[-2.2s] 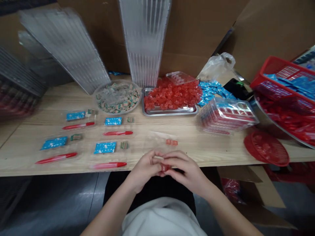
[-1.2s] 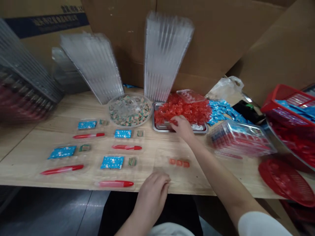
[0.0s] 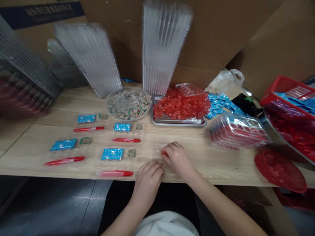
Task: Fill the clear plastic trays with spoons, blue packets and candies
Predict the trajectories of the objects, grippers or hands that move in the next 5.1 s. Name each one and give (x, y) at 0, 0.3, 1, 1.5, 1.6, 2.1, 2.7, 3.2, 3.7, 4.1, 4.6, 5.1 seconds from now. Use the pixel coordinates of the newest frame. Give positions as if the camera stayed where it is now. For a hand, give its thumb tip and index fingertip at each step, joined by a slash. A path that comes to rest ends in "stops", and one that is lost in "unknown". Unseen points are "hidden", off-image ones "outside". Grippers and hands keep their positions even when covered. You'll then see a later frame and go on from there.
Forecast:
clear candy insert tray: (167, 155) (170, 155) (166, 159) (166, 159) (166, 159) (166, 159) (166, 159) (168, 157) (172, 158) (159, 167) (112, 167) (187, 162)
clear tray with blue packet and spoon: (117, 163) (117, 163) (117, 163) (117, 163) (117, 163) (117, 163) (117, 163) (117, 163) (117, 163) (117, 163) (117, 163) (178, 160)
red candy: (171, 154) (171, 154) (171, 154) (171, 154) (171, 154) (171, 154) (171, 154) (171, 154) (171, 154) (158, 162) (119, 165) (179, 162)
red candy: (164, 153) (164, 153) (164, 153) (164, 153) (164, 153) (164, 153) (164, 153) (164, 153) (164, 153) (150, 164) (107, 166) (179, 159)
red candy: hidden (175, 121) (163, 137) (169, 142) (172, 139) (172, 134) (166, 145) (159, 152) (159, 154) (141, 164) (102, 166) (172, 158)
left hand: (161, 173)/(166, 174) (161, 172)/(165, 172) (164, 138)/(162, 135) (167, 139)/(163, 141) (169, 137)/(165, 140) (169, 135)/(168, 139) (155, 144)/(156, 147) (154, 173)/(160, 167) (159, 174)/(164, 175) (140, 177)/(137, 157) (98, 165)/(97, 155) (142, 155)/(143, 143)
right hand: (165, 153)/(164, 155) (172, 125)/(172, 124) (164, 144)/(163, 139) (172, 144)/(170, 136) (171, 143)/(170, 136) (180, 137)/(177, 135) (168, 146)/(164, 142) (156, 151)/(153, 149) (204, 171)/(197, 162) (181, 166)/(177, 158) (133, 159)/(136, 148) (194, 159)/(200, 149)

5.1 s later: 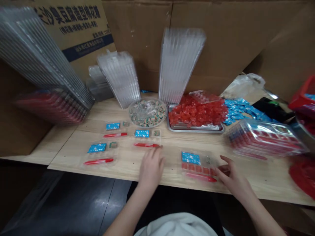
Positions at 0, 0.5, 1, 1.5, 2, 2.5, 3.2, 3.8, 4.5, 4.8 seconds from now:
clear tray with blue packet and spoon: (198, 167) (208, 166) stops
clear candy insert tray: hidden (146, 113) (146, 114) (161, 157) (160, 164) (159, 158) stops
red candy: hidden hidden hidden hidden (177, 117) (185, 153) (184, 164) (215, 164) (204, 183) (180, 176)
left hand: (163, 159)/(163, 148) (150, 114)/(149, 113) (145, 109)/(146, 108) (162, 157)/(168, 152) (165, 177)/(172, 171) (187, 156)/(186, 153) (182, 164)/(183, 160) (180, 143)/(185, 141) (204, 182)/(206, 185) (182, 178)/(178, 182)
right hand: (215, 166)/(220, 157) (184, 135)/(180, 132) (179, 120)/(176, 116) (174, 113)/(171, 114) (176, 116)/(174, 118) (190, 150)/(190, 154) (184, 164)/(188, 168) (220, 165)/(216, 170) (204, 179)/(204, 182) (188, 184)/(184, 177)

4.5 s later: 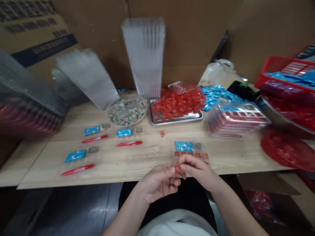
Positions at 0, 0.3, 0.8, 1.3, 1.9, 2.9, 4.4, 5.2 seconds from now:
clear candy insert tray: (143, 153) (143, 153) (143, 153) (143, 158) (144, 159) (143, 157) (140, 160) (134, 163)
red candy: (178, 170) (147, 169) (135, 166) (138, 155) stops
red candy: (162, 134) (162, 134) (162, 134) (162, 134) (159, 133) (143, 155) stops
red candy: hidden hidden hidden hidden hidden (159, 121) (152, 155) (152, 155)
red candy: hidden hidden hidden hidden hidden hidden (156, 118) (151, 151)
left hand: (176, 168)/(180, 171) (158, 169)/(157, 174) (152, 168)/(155, 167) (144, 174)/(147, 174) (142, 177)/(145, 173) (142, 176)/(145, 172) (140, 178)/(144, 175) (147, 157)/(145, 150)
right hand: (178, 166)/(179, 169) (164, 174)/(160, 168) (158, 166)/(156, 164) (157, 157)/(152, 156) (161, 134)/(158, 134) (156, 128)/(154, 126) (153, 124)/(150, 122) (149, 154)/(147, 153)

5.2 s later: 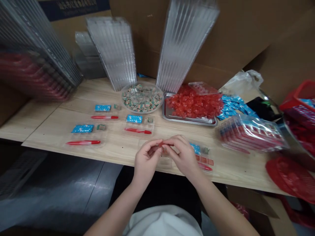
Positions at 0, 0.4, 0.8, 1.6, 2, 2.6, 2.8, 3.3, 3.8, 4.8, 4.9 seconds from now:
clear candy insert tray: (157, 151) (157, 151) (157, 151) (153, 150) (151, 150) (158, 149) (157, 148) (155, 149) (157, 149) (155, 165) (154, 164)
red candy: (161, 146) (161, 146) (161, 146) (161, 146) (161, 146) (161, 146) (161, 146) (161, 146) (164, 153) (168, 162) (168, 161)
red candy: (159, 146) (159, 146) (159, 146) (159, 146) (159, 146) (159, 146) (159, 146) hidden hidden (161, 163) (160, 163)
red candy: (158, 148) (158, 148) (158, 148) (158, 148) (158, 148) (158, 148) (158, 148) hidden hidden (151, 165) (151, 164)
red candy: (161, 144) (160, 150) (161, 155) (149, 151) (152, 147) (152, 147) (152, 147) hidden hidden (144, 167) (143, 167)
red candy: hidden hidden hidden hidden hidden (174, 113) (168, 119) (159, 133) (149, 147) hidden hidden
left hand: (163, 149)/(161, 141) (162, 149)/(159, 148) (165, 153)/(164, 154) (141, 168)/(145, 166) (142, 167)/(146, 164) (144, 165)/(149, 162) (143, 163)/(147, 159) (144, 165)/(148, 165) (145, 166)/(149, 166) (140, 187)/(140, 170) (139, 193)/(139, 169)
right hand: (165, 147)/(162, 145) (163, 148)/(162, 152) (170, 162)/(167, 146) (149, 151)/(145, 150) (158, 147)/(156, 139) (176, 113)/(174, 111) (167, 122)/(165, 121) (150, 148)/(147, 143) (151, 147)/(148, 147) (173, 181)/(164, 170) (170, 181)/(162, 171)

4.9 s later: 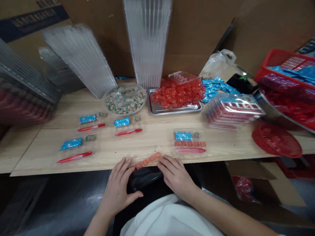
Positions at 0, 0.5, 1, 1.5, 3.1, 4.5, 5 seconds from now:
clear tray with blue packet and spoon: (190, 142) (190, 142) (190, 142) (190, 142) (190, 142) (256, 96) (261, 101)
clear tray with blue packet and spoon: (128, 127) (128, 127) (132, 137) (129, 136) (133, 143) (255, 89) (247, 98)
clear candy insert tray: (148, 161) (127, 137) (131, 139) (129, 138) (134, 145) (258, 93) hidden
red candy: (158, 155) (140, 138) (142, 137) (141, 136) hidden hidden hidden
red candy: (153, 158) (134, 138) (137, 138) (135, 137) hidden hidden hidden
red candy: (146, 162) (128, 139) (131, 139) (129, 138) hidden hidden hidden
red candy: (139, 166) (122, 139) (125, 141) (125, 138) hidden hidden hidden
left hand: (139, 192)/(135, 169) (109, 139)/(112, 139) (118, 138)/(110, 133) (103, 132)/(99, 125) (125, 142)/(113, 135) (245, 102)/(234, 91) (201, 118)/(196, 105)
right hand: (166, 173)/(156, 165) (145, 133)/(143, 128) (144, 130)/(144, 125) (151, 133)/(150, 126) unknown

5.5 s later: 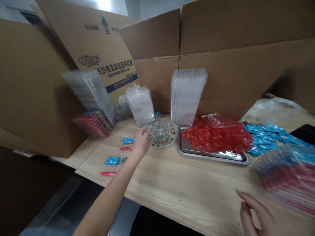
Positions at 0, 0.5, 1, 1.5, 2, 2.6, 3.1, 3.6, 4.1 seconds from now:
clear candy insert tray: (154, 133) (160, 135) (175, 179) (164, 176) (172, 186) (173, 180) (176, 189) stops
red candy: hidden hidden hidden hidden (195, 144) (185, 185) (206, 196) (191, 193) (191, 193)
left hand: (152, 138)/(151, 134) (159, 147)/(163, 145) (175, 200)/(176, 184) (169, 198)/(166, 189) (156, 198)/(161, 199) (179, 189)/(182, 191) (178, 206)/(181, 201) (178, 207)/(181, 204) (177, 211)/(181, 202)
right hand: (235, 206)/(230, 193) (227, 188)/(218, 179) (216, 161)/(215, 158) (202, 148)/(200, 141) (198, 146)/(194, 144) (190, 189)/(186, 181) (203, 199)/(200, 194) (203, 168)/(202, 167) (204, 172)/(200, 170)

